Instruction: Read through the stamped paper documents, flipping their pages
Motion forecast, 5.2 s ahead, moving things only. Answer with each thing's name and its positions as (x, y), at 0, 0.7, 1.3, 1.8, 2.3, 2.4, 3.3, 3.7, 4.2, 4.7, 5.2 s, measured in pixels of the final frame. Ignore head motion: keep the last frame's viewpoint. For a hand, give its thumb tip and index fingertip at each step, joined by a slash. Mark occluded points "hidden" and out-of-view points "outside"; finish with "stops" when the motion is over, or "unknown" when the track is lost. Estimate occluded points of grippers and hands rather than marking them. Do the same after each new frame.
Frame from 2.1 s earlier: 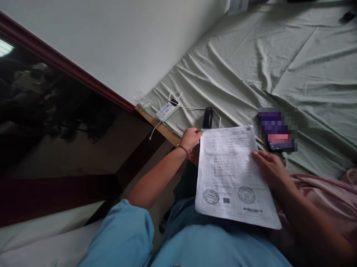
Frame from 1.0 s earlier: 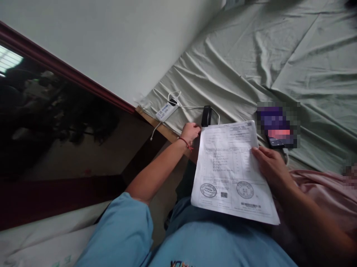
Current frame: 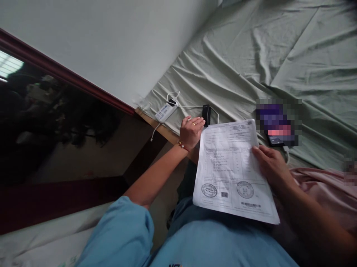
stamped paper documents: (230, 168) (228, 163) (232, 159) (223, 148) (219, 139) (220, 139) (230, 149) (231, 153) (229, 158) (230, 157) (227, 152)
right hand: (250, 148)/(246, 153) (252, 149)/(245, 150) (257, 146)/(249, 144) (249, 149)/(245, 153) (249, 150)/(246, 153) (248, 151)/(247, 156) (253, 148)/(247, 145) (255, 147)/(248, 149) (253, 148)/(247, 153) (255, 147)/(250, 152) (253, 148)/(253, 149)

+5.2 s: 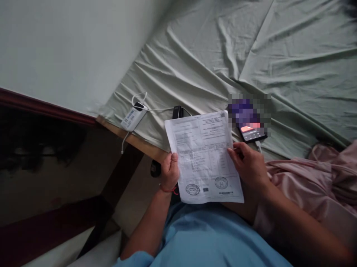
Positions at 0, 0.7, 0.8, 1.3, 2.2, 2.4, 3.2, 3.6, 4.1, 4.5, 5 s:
left hand: (175, 154)/(179, 161) (171, 153)/(177, 154) (171, 152)/(177, 153) (171, 152)/(178, 153) (171, 153)/(178, 153) (172, 153)/(179, 157) (171, 154)/(178, 155) (171, 154)/(177, 156) (171, 153)/(178, 155) (171, 153)/(178, 155) (172, 153)/(177, 159)

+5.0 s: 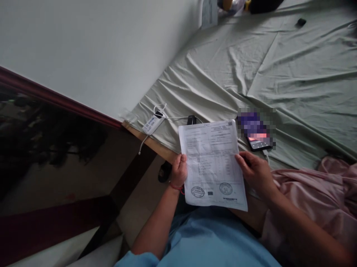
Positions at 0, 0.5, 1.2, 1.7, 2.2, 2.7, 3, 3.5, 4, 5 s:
stamped paper documents: (212, 164) (213, 164) (213, 163) (212, 159) (215, 155) (216, 154) (215, 154) (214, 155) (216, 155) (209, 152)

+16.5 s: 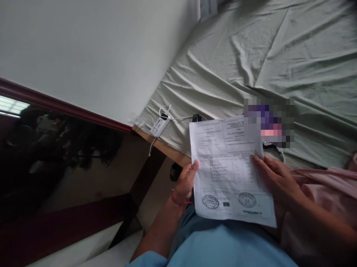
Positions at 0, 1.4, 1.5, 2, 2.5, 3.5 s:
stamped paper documents: (230, 168) (230, 179) (229, 178) (228, 178) (229, 174) (230, 176)
left hand: (197, 161)/(205, 162) (194, 145)/(195, 148) (196, 145)/(197, 148) (200, 142)/(197, 146) (199, 140)/(197, 144) (200, 142)/(196, 145)

